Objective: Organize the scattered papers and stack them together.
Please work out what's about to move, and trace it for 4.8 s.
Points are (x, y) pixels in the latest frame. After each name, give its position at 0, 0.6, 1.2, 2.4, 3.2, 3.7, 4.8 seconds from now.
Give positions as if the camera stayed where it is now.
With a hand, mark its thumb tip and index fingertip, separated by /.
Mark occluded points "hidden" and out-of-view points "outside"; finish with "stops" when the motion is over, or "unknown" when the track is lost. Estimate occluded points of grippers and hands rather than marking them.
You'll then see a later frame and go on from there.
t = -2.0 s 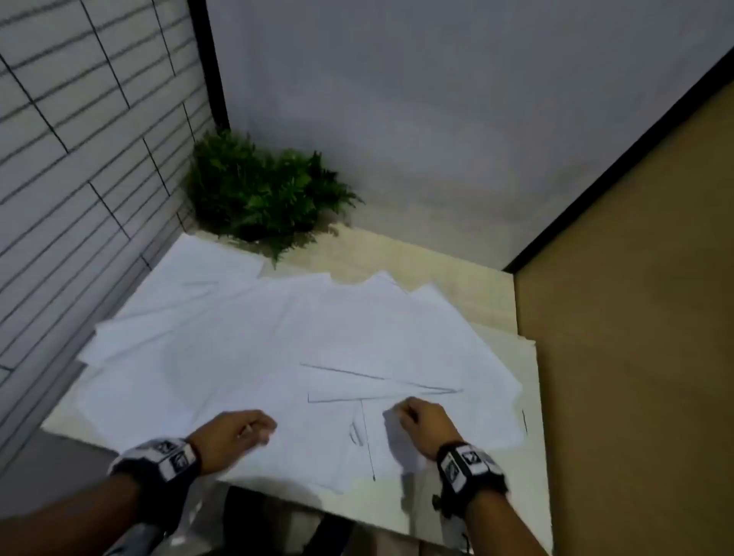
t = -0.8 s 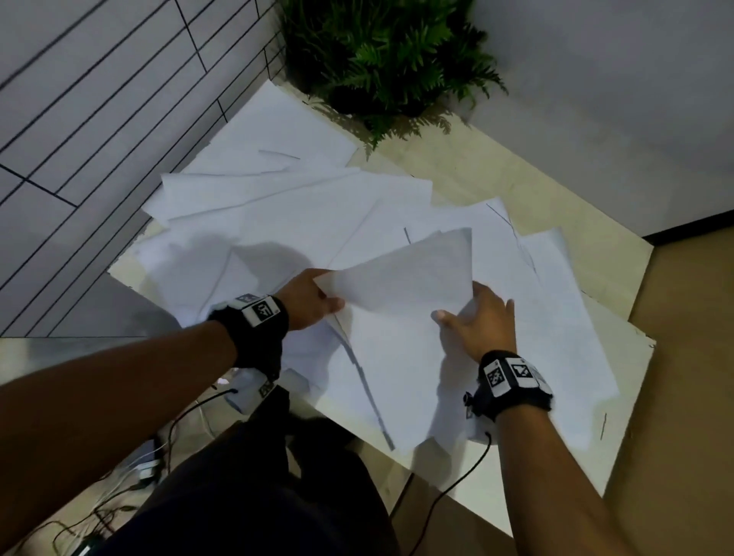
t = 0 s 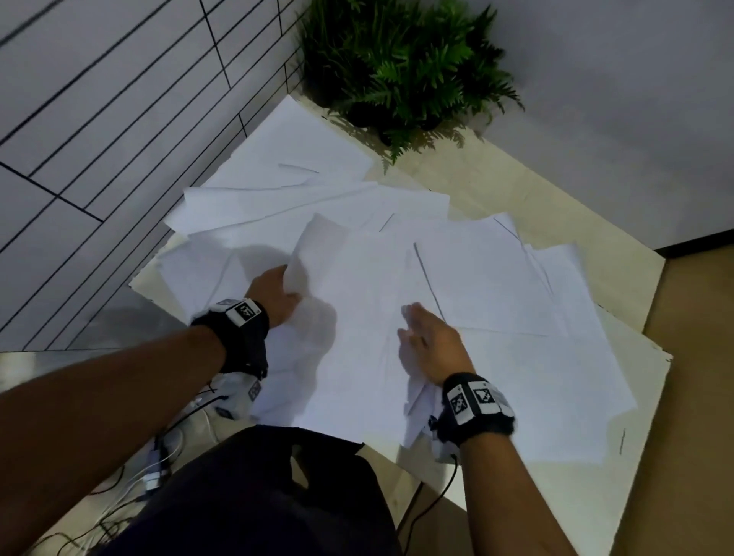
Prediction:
stack of white papers: (344, 327) (345, 331) (355, 336) (316, 287) (336, 327) (316, 360) (320, 360)
bunch of white sheets: (476, 310) (477, 350) (480, 327) (462, 287) hidden hidden hidden
bunch of white sheets: hidden hidden hidden hidden (510, 343) (498, 328) (410, 290)
left hand: (299, 294)/(299, 278) (313, 290)/(307, 282) (331, 301)/(316, 278) (262, 260)/(267, 249) (328, 274)/(320, 255) (300, 277)/(289, 265) (295, 283)/(291, 276)
right hand: (409, 328)/(409, 305) (496, 330)/(495, 327) (503, 306)/(532, 293) (515, 295)/(515, 294) (404, 273)/(417, 272) (519, 331)/(542, 329) (416, 303)/(429, 296)

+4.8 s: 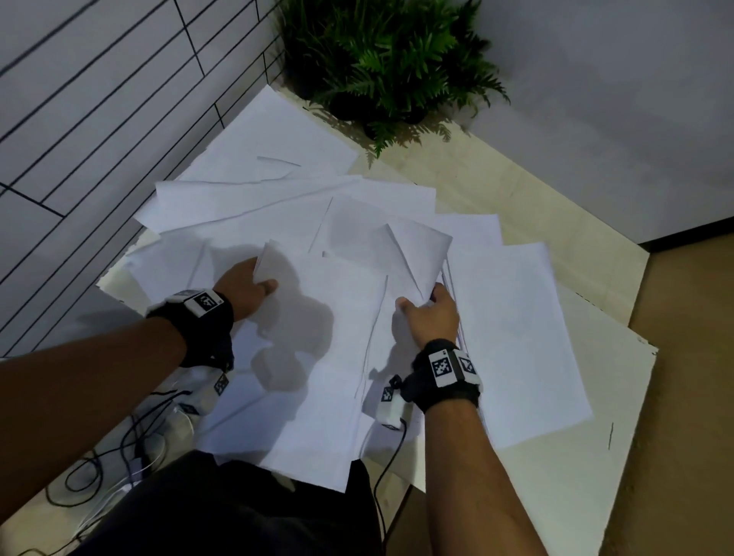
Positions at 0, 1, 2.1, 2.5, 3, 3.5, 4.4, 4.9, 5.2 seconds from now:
stack of white papers: (304, 361) (305, 327) (327, 359) (337, 332) (337, 340) (333, 337) (334, 338) (333, 339) (321, 339)
bunch of white sheets: (396, 287) (460, 312) hidden hidden hidden hidden hidden hidden hidden
bunch of white sheets: (516, 338) (516, 338) (516, 338) (516, 338) (513, 330) (481, 337) (459, 341) (459, 331) (440, 345)
left hand: (276, 281)/(272, 274) (262, 244)/(263, 244) (325, 263)/(328, 238) (320, 228)/(301, 227) (307, 278)/(298, 258) (302, 282)/(293, 264) (302, 282)/(293, 259) stops
right hand: (403, 300)/(416, 293) (514, 291)/(514, 285) (378, 269)/(377, 258) (390, 280)/(400, 272) (489, 297)/(502, 290) (511, 360)/(554, 357) (490, 331)/(510, 302) (523, 315)/(530, 296) (479, 325)/(509, 309)

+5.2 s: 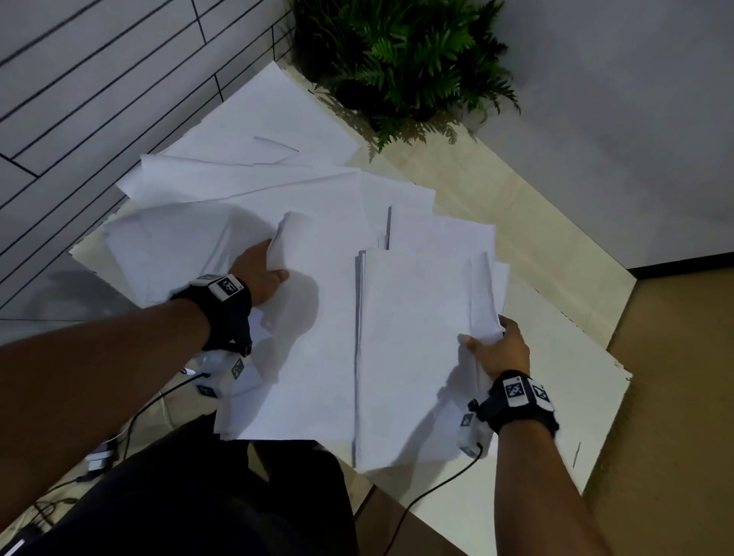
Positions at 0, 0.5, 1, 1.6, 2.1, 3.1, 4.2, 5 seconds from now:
stack of white papers: (300, 332) (317, 332) (301, 328) (304, 351) (309, 339) (303, 318) (314, 351) (312, 346)
bunch of white sheets: (442, 235) (442, 235) (442, 235) (442, 235) (437, 298) (401, 317) hidden hidden
bunch of white sheets: hidden hidden hidden hidden hidden hidden (469, 332) (467, 315)
left hand: (288, 272)/(280, 246) (303, 262)/(292, 253) (299, 266)/(291, 253) (305, 254)/(307, 229) (290, 271)/(281, 251) (310, 244)/(306, 250) (303, 268)/(323, 222) (285, 263)/(293, 223)
right hand: (462, 335)/(493, 322) (390, 324)/(398, 310) (358, 278)/(380, 271) (374, 276)/(391, 262) (459, 307)/(492, 308) (443, 334)/(444, 327) (412, 262)/(424, 257) (511, 325)/(515, 327)

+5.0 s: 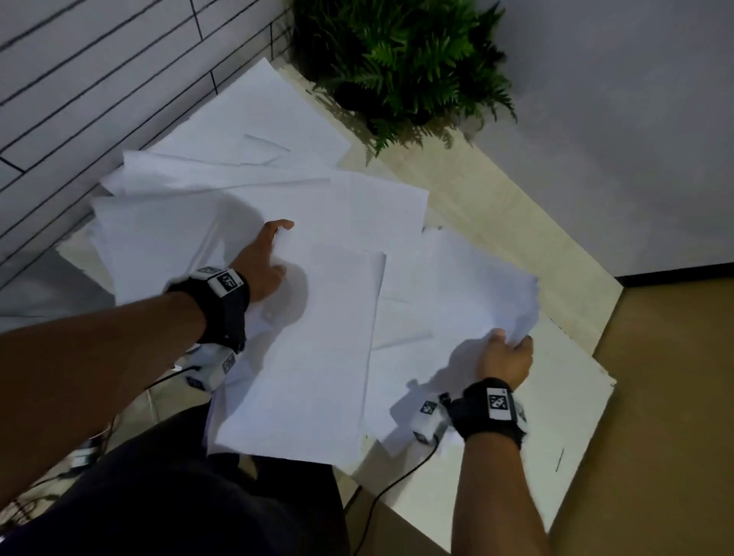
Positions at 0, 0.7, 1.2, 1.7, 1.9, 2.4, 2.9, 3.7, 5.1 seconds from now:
stack of white papers: (304, 350) (304, 350) (296, 362) (308, 339) (308, 341) (316, 361) (319, 361) (327, 346) (339, 378)
bunch of white sheets: (459, 321) (556, 275) (481, 216) hidden hidden hidden hidden hidden hidden
bunch of white sheets: hidden hidden hidden (455, 336) (455, 336) (455, 336) (442, 328) (574, 263) hidden
left hand: (278, 265)/(288, 226) (280, 264)/(284, 224) (267, 264)/(277, 227) (294, 259)/(276, 198) (301, 264)/(305, 199) (327, 283)/(318, 238) (310, 291)/(303, 261) (301, 261)/(301, 262) (352, 280)/(345, 261)
right hand: (501, 332)/(505, 334) (598, 319)/(594, 316) (523, 277)/(528, 262) (364, 299)/(379, 295) (368, 285)/(398, 274) (403, 263)/(416, 251) (465, 322)/(477, 327) (613, 299)/(601, 313) (389, 281)/(389, 270)

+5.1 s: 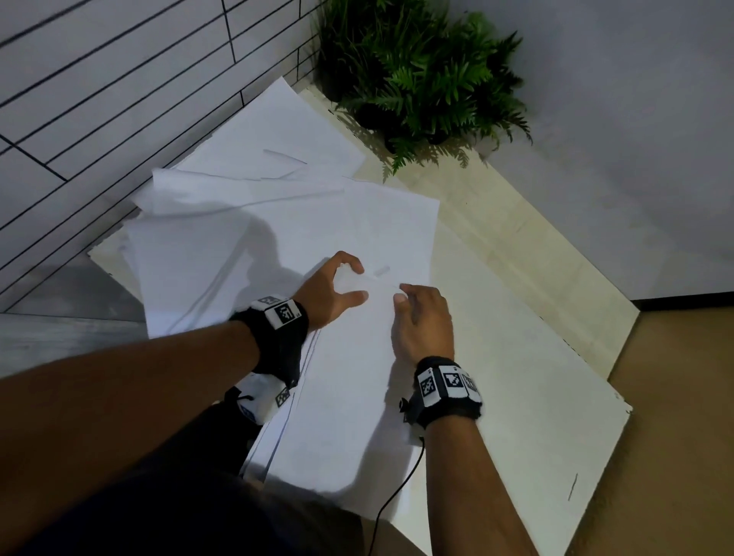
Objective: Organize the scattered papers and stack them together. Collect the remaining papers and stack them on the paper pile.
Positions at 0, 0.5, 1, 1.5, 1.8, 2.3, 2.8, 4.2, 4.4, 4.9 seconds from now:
stack of white papers: (350, 390) (354, 390) (355, 352) (355, 317) (394, 348) (395, 359) (395, 359) (383, 399) (385, 387) (394, 372)
bunch of white sheets: (229, 264) (229, 264) (229, 264) (229, 264) (253, 268) (248, 292) (256, 293) (435, 364) (426, 373) hidden
left hand: (367, 293)/(361, 274) (372, 336)/(366, 302) (381, 296)/(390, 268) (354, 255)/(352, 223) (256, 241)/(254, 189) (267, 250)/(261, 232) (288, 251)/(276, 211) (421, 226)/(411, 230) (404, 260)/(406, 251) (371, 312)/(375, 297)
right hand: (403, 295)/(402, 284) (423, 322)/(449, 314) (420, 347)/(414, 338) (398, 334)/(411, 319) (442, 366)/(450, 358) (440, 383)/(446, 383) (441, 389)/(445, 387) (445, 394)/(444, 389) (443, 396)/(442, 391) (449, 379)/(438, 385)

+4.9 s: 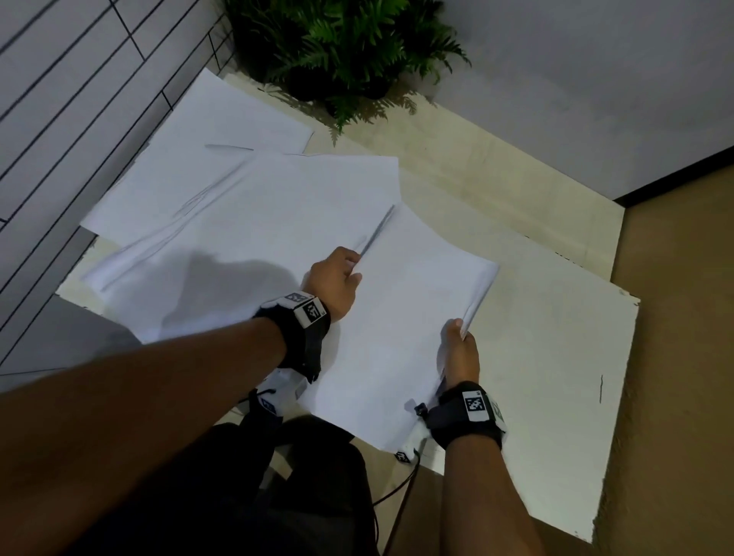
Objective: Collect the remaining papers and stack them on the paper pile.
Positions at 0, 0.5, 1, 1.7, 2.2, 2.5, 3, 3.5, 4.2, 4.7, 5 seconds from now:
stack of white papers: (396, 327) (397, 323) (393, 326) (396, 327) (394, 325) (393, 323) (387, 359) (399, 322) (396, 337) (398, 324) (389, 318)
bunch of white sheets: (235, 252) (235, 252) (255, 263) (251, 251) (259, 222) (252, 47) (401, 244) hidden hidden hidden hidden
left hand: (355, 273)/(356, 259) (363, 273)/(360, 259) (219, 241)/(188, 201) (198, 204)/(201, 203) (212, 155)/(201, 173) (165, 16)/(181, 47) (356, 189)/(357, 189) (356, 286)/(349, 249) (363, 297)/(356, 291) (378, 323)/(376, 307) (330, 291)/(324, 267)
right hand: (452, 318)/(443, 328) (442, 322)/(446, 330) (444, 326)/(456, 335) (443, 326)/(461, 334) (443, 324)/(456, 335) (444, 325)/(455, 335) (448, 323)/(458, 333) (484, 316)/(449, 322) (436, 325)/(448, 315) (452, 318)/(465, 320) (439, 320)/(455, 316)

